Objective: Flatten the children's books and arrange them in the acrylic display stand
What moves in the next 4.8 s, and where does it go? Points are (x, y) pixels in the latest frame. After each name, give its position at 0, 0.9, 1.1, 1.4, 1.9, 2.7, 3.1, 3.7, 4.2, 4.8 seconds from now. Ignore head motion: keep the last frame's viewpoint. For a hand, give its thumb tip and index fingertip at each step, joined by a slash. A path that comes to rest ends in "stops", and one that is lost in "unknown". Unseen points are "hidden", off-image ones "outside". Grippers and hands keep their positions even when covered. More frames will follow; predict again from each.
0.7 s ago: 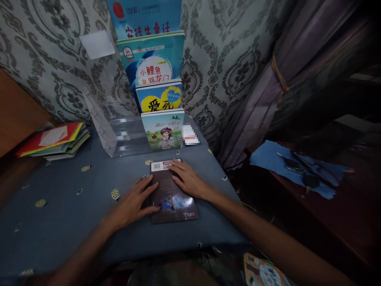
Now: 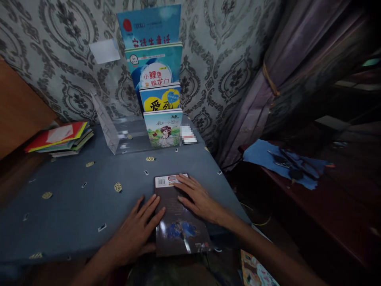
dark blue children's book with gold title: (178, 211) (171, 156) (172, 153) (171, 161) (170, 164) stops
left hand: (154, 237)/(166, 209) (154, 157)/(152, 156) (155, 155)/(152, 153) (157, 161)/(152, 161) (157, 165)/(153, 163) (155, 156)/(156, 154) (155, 155)/(156, 151) (155, 155)/(157, 150) (156, 154)/(158, 154) (169, 155)/(172, 152)
right hand: (178, 197)/(172, 184) (185, 171)/(179, 169) (183, 165)/(180, 164) (181, 166)/(184, 170) (178, 167)/(181, 166) (179, 159)/(176, 156) (159, 157)/(154, 150) (161, 157)/(158, 150) (170, 155)/(166, 150) (180, 148)/(173, 145)

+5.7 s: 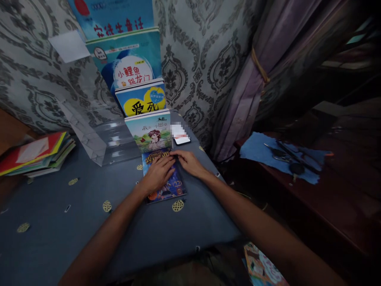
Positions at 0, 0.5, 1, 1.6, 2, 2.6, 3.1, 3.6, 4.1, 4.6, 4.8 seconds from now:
left hand: (174, 169)/(177, 161) (175, 169)/(177, 162) (174, 170)/(176, 163) (173, 172)/(176, 166) (173, 173)/(178, 167) (173, 180)/(180, 175) (175, 185)/(181, 181) (178, 199)/(186, 193) (177, 210)/(186, 199) (152, 220)/(161, 206) (147, 217)/(157, 205)
right hand: (179, 158)/(167, 154) (180, 158)/(168, 155) (181, 160)/(166, 158) (183, 162)/(167, 159) (183, 163)/(169, 160) (186, 169)/(170, 166) (188, 174)/(173, 173) (192, 187)/(176, 184) (195, 198)/(178, 197) (196, 197)/(179, 197) (199, 198)/(180, 198)

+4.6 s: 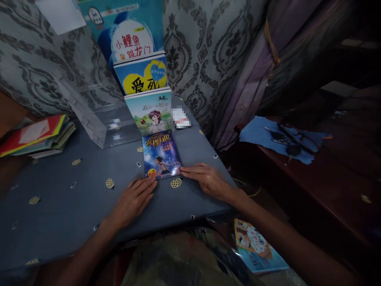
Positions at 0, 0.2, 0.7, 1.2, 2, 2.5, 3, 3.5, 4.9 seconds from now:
left hand: (152, 194)/(161, 182) (148, 191)/(157, 182) (145, 156)/(146, 148) (144, 154)/(146, 147) (145, 156)/(147, 149) (146, 158)/(147, 152) (148, 158)/(146, 149) (148, 157)/(147, 148) (159, 151)/(161, 144)
right hand: (194, 176)/(178, 175) (196, 176)/(179, 176) (183, 156)/(175, 151) (180, 157)/(172, 152) (179, 158)/(174, 149) (177, 158)/(173, 152) (178, 153)/(175, 145) (171, 149)/(174, 148) (175, 147)/(175, 145)

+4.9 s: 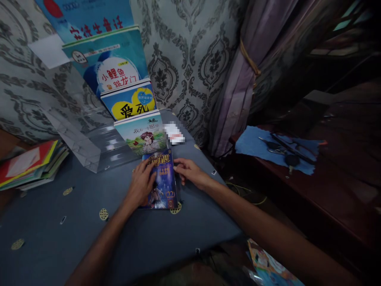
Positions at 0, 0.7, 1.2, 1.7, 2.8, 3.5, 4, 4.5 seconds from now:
dark blue children's book with gold title: (159, 181) (159, 184) (157, 189) (154, 186) (152, 165) (154, 170) (155, 171) (147, 152)
left hand: (155, 172)/(156, 163) (160, 174)/(157, 165) (166, 184)/(161, 165) (152, 174)/(147, 164) (136, 171)/(136, 158) (140, 177)/(135, 165) (144, 178)/(138, 169) (138, 160)/(132, 151)
right hand: (170, 168)/(170, 164) (168, 169)/(172, 170) (165, 172)/(170, 173) (163, 174)/(169, 173) (171, 168)/(168, 162) (172, 169)/(167, 163) (172, 170)/(167, 163) (163, 152)/(160, 148)

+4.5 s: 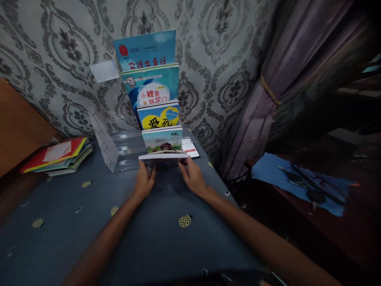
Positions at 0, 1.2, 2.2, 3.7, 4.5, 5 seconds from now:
dark blue children's book with gold title: (164, 160) (163, 135) (163, 140) (163, 146) stops
left hand: (154, 167)/(150, 157) (149, 144)/(147, 136) (150, 149)/(148, 144) (151, 153)/(149, 147) stops
right hand: (179, 163)/(177, 159) (178, 137)/(175, 133) (177, 142)/(176, 136) (177, 149)/(176, 143) (177, 149)/(176, 144) (177, 146)/(179, 134)

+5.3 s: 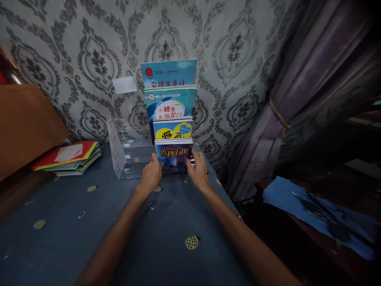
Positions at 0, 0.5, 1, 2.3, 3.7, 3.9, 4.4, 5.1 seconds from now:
left hand: (159, 164)/(158, 158) (159, 166)/(158, 158) (163, 155)/(156, 142) (144, 148)/(147, 139) (154, 158)/(161, 156) (153, 158)/(161, 157) (156, 160)/(161, 158) (157, 155)/(156, 139)
right hand: (187, 159)/(186, 149) (189, 160)/(186, 150) (189, 148)/(193, 137) (187, 143)/(191, 137) (184, 165)/(187, 156) (184, 166)/(187, 156) (183, 168)/(186, 156) (186, 147)/(189, 138)

